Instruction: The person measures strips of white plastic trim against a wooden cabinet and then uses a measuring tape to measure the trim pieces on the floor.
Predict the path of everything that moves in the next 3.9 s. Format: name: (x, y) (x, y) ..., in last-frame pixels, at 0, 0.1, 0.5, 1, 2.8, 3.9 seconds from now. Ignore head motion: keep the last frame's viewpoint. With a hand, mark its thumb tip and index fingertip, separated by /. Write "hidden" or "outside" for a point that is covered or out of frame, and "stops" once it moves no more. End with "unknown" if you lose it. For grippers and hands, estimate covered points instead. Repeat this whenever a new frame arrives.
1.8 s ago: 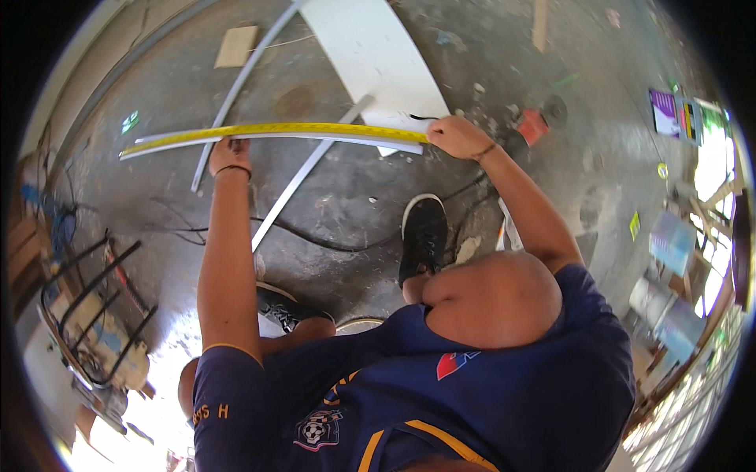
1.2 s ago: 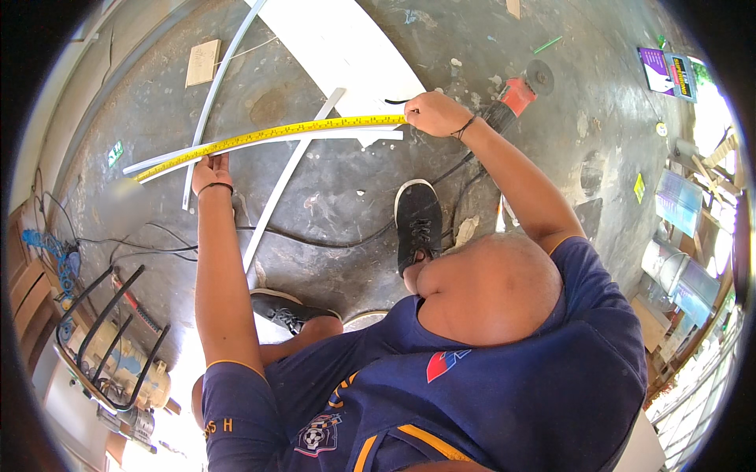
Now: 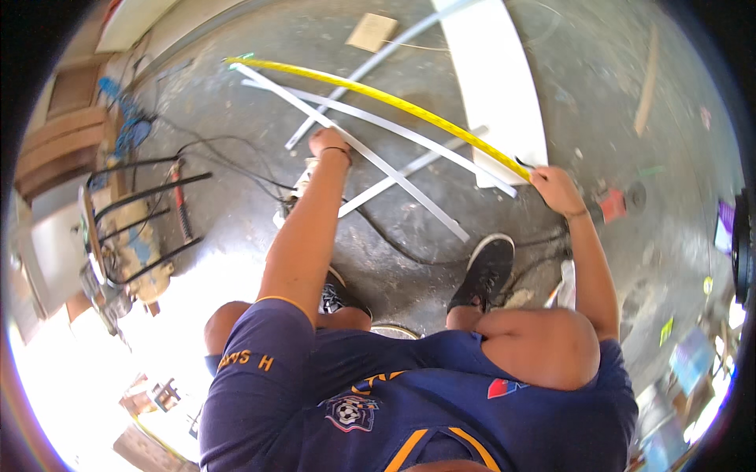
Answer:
yellow tape measure with black case: (537, 179) (529, 176) (537, 179) (519, 180) (381, 176) (358, 163)
left hand: (334, 141)/(322, 134) (314, 133)/(306, 132) (315, 136)/(298, 139) (386, 116)/(387, 113) (378, 141)/(381, 157) (343, 127)/(353, 143)
right hand: (530, 173)/(534, 178) (526, 171)/(530, 175) (530, 174)/(531, 175) (515, 177)/(516, 180) unknown

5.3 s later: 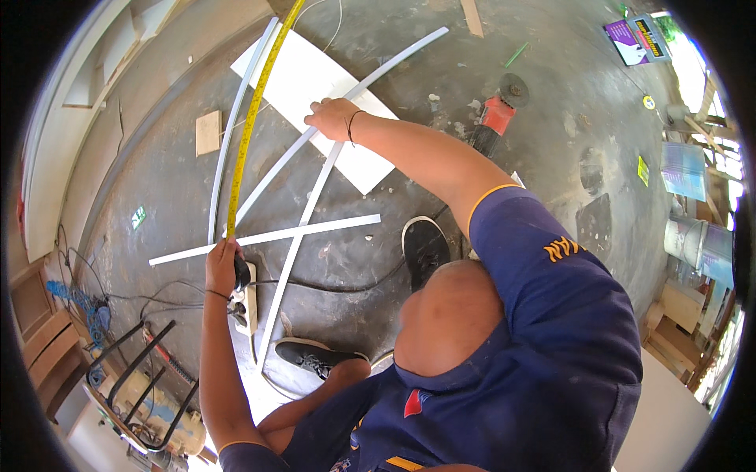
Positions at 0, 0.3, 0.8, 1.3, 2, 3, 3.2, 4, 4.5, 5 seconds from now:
yellow tape measure with black case: (239, 271) (239, 265) (235, 257) (269, 259) (243, 274) (203, 339) (243, 387) (272, 404) (274, 395) (270, 404)
white plastic trim strip: (330, 116) (346, 120) (348, 117) (363, 112) (362, 115) (332, 137) stops
left hand: (231, 239)/(238, 254) (230, 233)/(237, 248) (227, 227)/(233, 238) (268, 229)/(272, 235) (242, 244)/(247, 260) (209, 312)/(206, 314) (242, 365)/(244, 375) (266, 383)/(270, 391) (269, 375)/(274, 380) (268, 386)/(269, 385)
right hand: (325, 127)/(317, 124) (339, 124)/(332, 120) (356, 116)/(344, 114) (371, 119)/(360, 109) (364, 111)/(363, 102) (352, 55)/(344, 62) (356, 77)/(355, 81) (348, 141)/(354, 133) (355, 133)/(361, 125) (358, 129)/(363, 122)

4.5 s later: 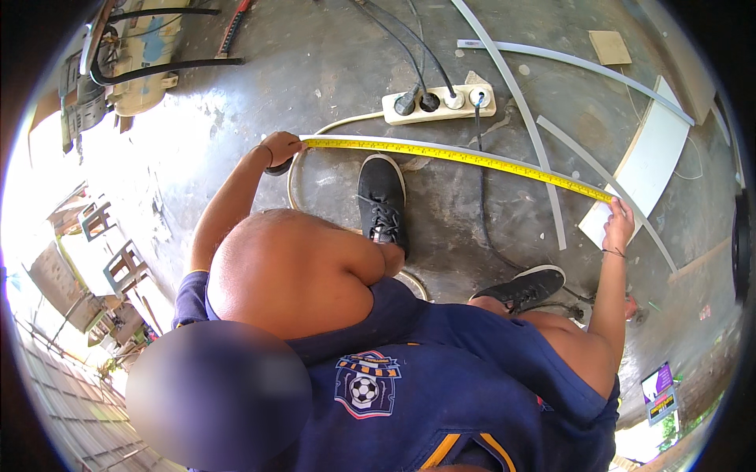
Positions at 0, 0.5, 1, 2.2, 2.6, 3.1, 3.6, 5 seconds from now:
yellow tape measure with black case: (279, 163) (266, 167) (263, 160) (278, 152) stops
left hand: (304, 146)/(297, 152) (292, 153)/(291, 152) (289, 149)/(288, 153) (297, 150)/(297, 148) (299, 150)/(300, 148) (298, 150)/(298, 149) (298, 150)/(299, 149) (292, 154)/(294, 148)

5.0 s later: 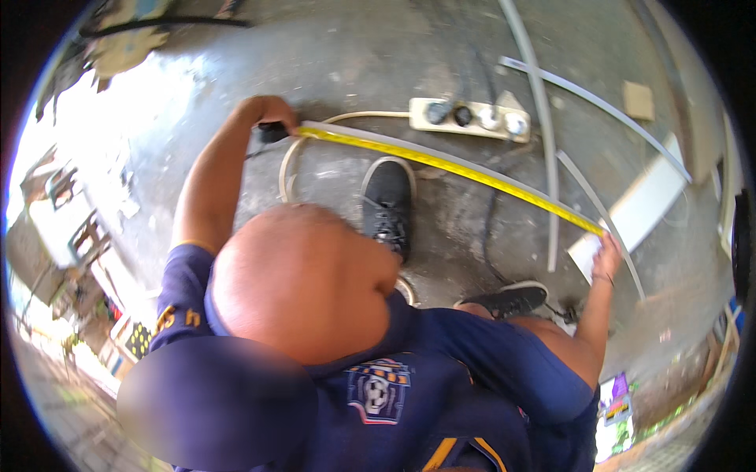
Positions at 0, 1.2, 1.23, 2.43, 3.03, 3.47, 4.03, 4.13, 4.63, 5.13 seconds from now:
yellow tape measure with black case: (273, 131) (512, 144) (512, 146) (513, 155) (511, 154) (514, 157) (523, 167) (520, 169) (516, 178) (504, 182)
white plastic trim strip: (608, 221) (608, 221) (608, 221) (608, 221) (600, 215) (588, 206) (584, 212) (582, 213) (590, 223) (582, 218)
left hand: (292, 136)/(293, 129) (534, 148)/(521, 141) (535, 149)/(521, 142) (537, 163)/(533, 145) (534, 156)/(528, 140) (538, 162)/(534, 138) (549, 173)/(545, 150) (546, 173)/(540, 156) (540, 181)/(535, 171) (527, 185)/(523, 174)
right hand: (605, 231)/(605, 230) (636, 287)/(631, 285) (635, 284)/(630, 282) (633, 278)/(628, 278) (615, 230)/(623, 220) (598, 207)/(596, 198) (600, 220)/(597, 212) (599, 222)/(596, 214) (587, 214)/(587, 205) (553, 195)/(550, 192)

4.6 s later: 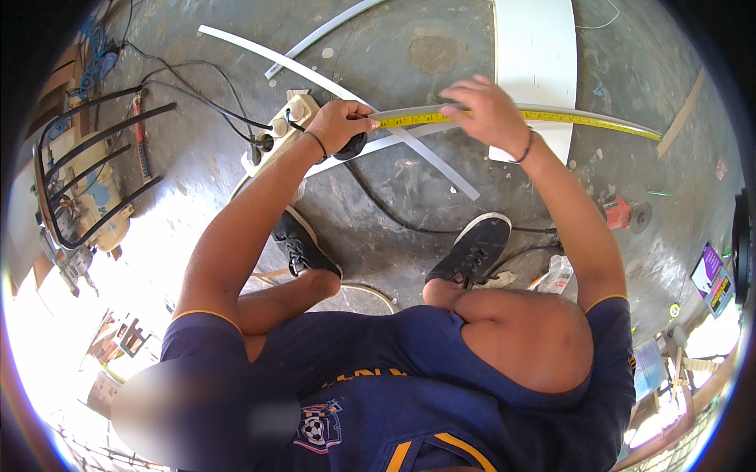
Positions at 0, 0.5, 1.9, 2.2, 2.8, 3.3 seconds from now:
yellow tape measure with black case: (351, 144) (346, 156) (354, 170) (353, 170) (353, 168) (354, 175)
white plastic trim strip: (514, 109) (503, 110) (537, 106) stops
left hand: (375, 125)/(372, 120) (370, 139)/(371, 130) (376, 146)/(373, 153) stops
right hand: (451, 106)/(447, 98) (401, 124)/(403, 123) (412, 137)/(409, 131) (412, 138)/(409, 132) (414, 138)/(410, 131) (417, 138)/(415, 132)

